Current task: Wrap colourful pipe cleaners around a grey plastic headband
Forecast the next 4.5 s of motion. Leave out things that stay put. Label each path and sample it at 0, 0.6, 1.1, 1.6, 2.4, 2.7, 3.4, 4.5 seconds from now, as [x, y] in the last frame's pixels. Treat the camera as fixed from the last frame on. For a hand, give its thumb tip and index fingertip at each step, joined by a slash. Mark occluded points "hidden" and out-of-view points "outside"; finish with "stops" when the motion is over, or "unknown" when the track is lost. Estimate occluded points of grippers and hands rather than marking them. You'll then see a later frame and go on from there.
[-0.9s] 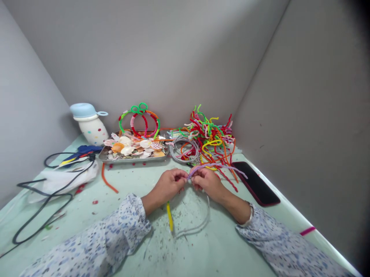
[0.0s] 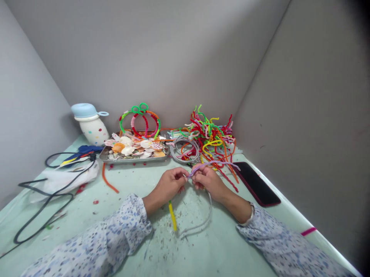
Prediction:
light purple pipe cleaner: [213, 162] [214, 163] [207, 160] [211, 164] [210, 166] [219, 171] [214, 172] [223, 178]
left hand: [189, 180]/[190, 179] [189, 182]/[189, 179] [186, 179]/[186, 176] [184, 180]/[187, 179] [185, 173]/[187, 175] [186, 173]/[184, 180] [188, 176]/[183, 183] [187, 177]/[184, 183]

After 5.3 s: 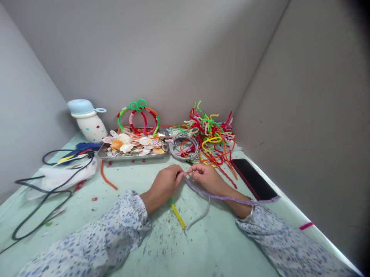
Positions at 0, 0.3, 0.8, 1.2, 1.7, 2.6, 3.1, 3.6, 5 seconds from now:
grey headband partly wrapped in yellow and green: [209, 202] [209, 202] [209, 202] [209, 204] [208, 198] [206, 197] [207, 193] [208, 194] [205, 193]
light purple pipe cleaner: [229, 199] [230, 200] [228, 199] [228, 205] [223, 208] [211, 209] [211, 206] [213, 211] [205, 202]
right hand: [191, 175]/[188, 175] [190, 174]/[188, 175] [190, 174]/[188, 175] [191, 174]/[188, 174] [191, 174]/[188, 174] [189, 174]/[188, 174] [192, 170]/[191, 172] [192, 167]/[187, 167] [191, 168]/[187, 165]

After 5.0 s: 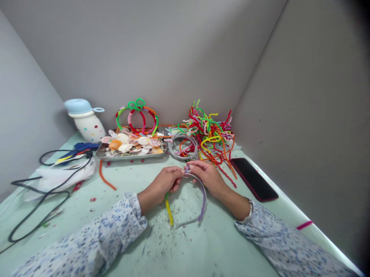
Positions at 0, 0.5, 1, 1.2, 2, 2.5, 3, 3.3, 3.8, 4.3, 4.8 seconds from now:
light purple pipe cleaner: [204, 200] [205, 202] [205, 203] [204, 203] [209, 197] [211, 199] [211, 199] [189, 159] [205, 153] [202, 158] [201, 157]
left hand: [186, 172]/[183, 178] [187, 172]/[183, 179] [187, 172]/[184, 178] [186, 172]/[184, 179] [185, 175]/[187, 176] [184, 176]/[187, 176] [184, 175]/[186, 175] [181, 170]/[181, 168] stops

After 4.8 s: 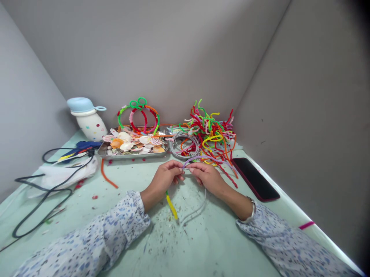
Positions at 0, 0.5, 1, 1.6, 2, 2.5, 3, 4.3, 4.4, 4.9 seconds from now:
light purple pipe cleaner: [202, 157] [208, 158] [208, 161] [212, 163] [215, 165] [217, 170] [218, 172] [223, 186] [224, 189] [225, 189]
left hand: [183, 171]/[185, 168] [182, 171]/[184, 167] [184, 171]/[185, 168] [184, 173]/[186, 170] [185, 173]/[186, 171] [183, 174]/[185, 173] stops

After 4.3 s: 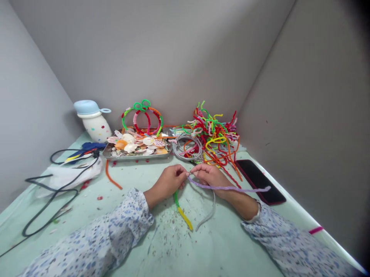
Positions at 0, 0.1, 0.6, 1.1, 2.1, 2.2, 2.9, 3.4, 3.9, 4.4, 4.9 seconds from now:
light purple pipe cleaner: [227, 188] [228, 190] [229, 190] [228, 190] [219, 193] [218, 194] [213, 197] [210, 195] [205, 190] [207, 193] [200, 173]
left hand: [190, 172]/[187, 177] [190, 172]/[187, 178] [186, 173]/[187, 175] [187, 173]/[187, 175] [185, 174]/[184, 175] [185, 174]/[184, 175] [184, 175]/[184, 175] [182, 175]/[183, 175] [186, 169]/[183, 172] [187, 166]/[184, 176] [189, 166]/[188, 175]
right hand: [196, 173]/[192, 172] [196, 172]/[192, 172] [195, 172]/[191, 171] [195, 172]/[190, 171] [193, 173]/[189, 172] [193, 173]/[189, 172] [192, 173]/[189, 172] [192, 173]/[189, 173] [194, 170]/[190, 171] [193, 171]/[190, 171] [200, 162]/[192, 162]

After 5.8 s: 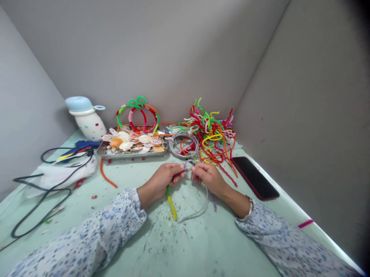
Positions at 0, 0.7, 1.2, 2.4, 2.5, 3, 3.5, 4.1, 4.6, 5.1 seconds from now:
right hand: [192, 168]/[193, 178] [191, 168]/[193, 178] [190, 169]/[192, 179] [190, 168]/[191, 178] [190, 168]/[191, 178] [190, 168]/[191, 179] [190, 168]/[188, 173] [190, 170]/[185, 166] stops

